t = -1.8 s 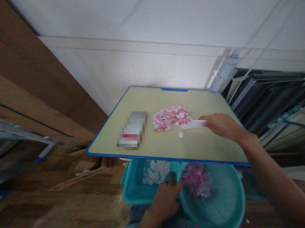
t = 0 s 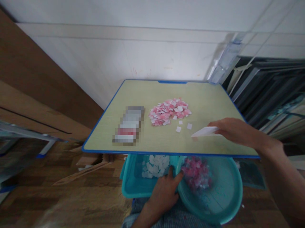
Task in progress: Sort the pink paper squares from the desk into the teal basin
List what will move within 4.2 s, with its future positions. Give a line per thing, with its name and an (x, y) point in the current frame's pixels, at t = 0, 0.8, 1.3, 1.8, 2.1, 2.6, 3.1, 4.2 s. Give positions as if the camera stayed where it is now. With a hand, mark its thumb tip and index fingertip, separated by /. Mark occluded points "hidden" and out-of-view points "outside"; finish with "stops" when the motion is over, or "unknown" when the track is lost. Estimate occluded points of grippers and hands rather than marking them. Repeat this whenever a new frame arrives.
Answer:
white plastic scraper card: (206, 132) (221, 146) (224, 147) (203, 133) (194, 126) (193, 124) (189, 119) (188, 130)
white paper square: (189, 126) (189, 126) (189, 126) (188, 127) (187, 128) (185, 129) (182, 133) (182, 133)
right hand: (218, 131)/(208, 131) (229, 146)/(224, 149) (233, 148)/(226, 153) unknown

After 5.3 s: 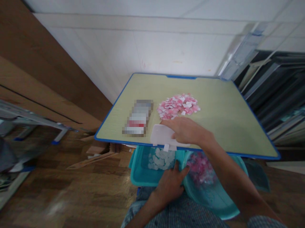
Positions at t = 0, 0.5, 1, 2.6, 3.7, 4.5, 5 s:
white plastic scraper card: (164, 136) (165, 131) (163, 135) (208, 121) (199, 130) (178, 134) (177, 135)
white paper square: (166, 148) (165, 157) hidden hidden hidden hidden hidden
right hand: (174, 132)/(163, 128) (178, 132)/(166, 126) (173, 133)/(163, 131) (222, 119)/(212, 116) (211, 130)/(201, 128) (189, 133)/(179, 132) (190, 132)/(181, 132)

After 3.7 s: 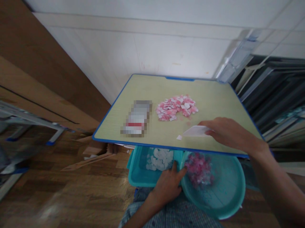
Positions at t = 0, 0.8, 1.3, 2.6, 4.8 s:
white plastic scraper card: (196, 131) (176, 135) (176, 135) (199, 114) (195, 118)
right hand: (208, 131)/(198, 129) (187, 133)/(178, 133) (188, 132)/(179, 132) (211, 114)/(202, 114) (207, 115)/(201, 118)

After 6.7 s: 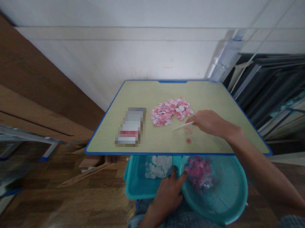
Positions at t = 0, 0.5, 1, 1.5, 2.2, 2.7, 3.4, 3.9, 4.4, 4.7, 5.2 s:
white plastic scraper card: (183, 126) (189, 133) (199, 141) (171, 140) (217, 118) (214, 128) (216, 140) (217, 144) (218, 149) (212, 146) (183, 119)
pink paper squares: (188, 136) (188, 136) (188, 136) (188, 136) (188, 136) (212, 144) hidden hidden hidden hidden hidden
left hand: (178, 194)/(186, 173) (177, 194)/(186, 172) (176, 194)/(185, 172) (177, 193)/(185, 172) (179, 191)/(186, 172) (176, 193)/(185, 172) (177, 192)/(185, 172) (184, 202)/(186, 174) (191, 213)/(185, 179) (189, 211)/(185, 180) (189, 215)/(187, 178)
right hand: (195, 123)/(188, 124) (200, 127)/(190, 132) (208, 133)/(199, 139) (180, 133)/(174, 137) (221, 117)/(218, 120) (218, 128)/(207, 126) (221, 141)/(211, 139) unknown

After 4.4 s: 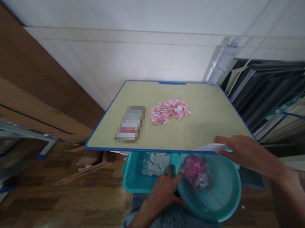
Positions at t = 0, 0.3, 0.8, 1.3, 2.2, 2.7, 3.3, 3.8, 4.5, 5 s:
white plastic scraper card: (213, 148) (208, 144) (180, 118) (178, 123) (187, 126) (186, 129) (177, 133) (166, 142) (179, 127) (180, 128)
right hand: (217, 149)/(218, 150) (214, 143)/(214, 145) (188, 118)/(188, 117) (187, 120)/(186, 121) (197, 124)/(194, 122) (193, 128)/(189, 124) (183, 132)/(180, 130) (175, 139)/(172, 136) (188, 124)/(185, 123) (188, 124)/(183, 123)

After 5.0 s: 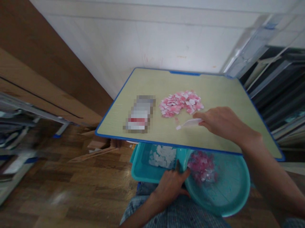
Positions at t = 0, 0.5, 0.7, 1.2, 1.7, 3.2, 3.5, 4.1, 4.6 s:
white plastic scraper card: (191, 123) (191, 125) (192, 129) (181, 134) (180, 135) (191, 126) (176, 130) (221, 135) hidden
pink paper square: (177, 119) (177, 119) (177, 119) (177, 119) (177, 119) (182, 130) (189, 133) (199, 137) (207, 140)
right hand: (200, 119)/(195, 118) (202, 122)/(196, 120) (201, 127)/(198, 126) (191, 133)/(188, 130) (188, 135)/(185, 131) (201, 122)/(198, 126) (185, 127)/(180, 129) (232, 131)/(217, 137) unknown

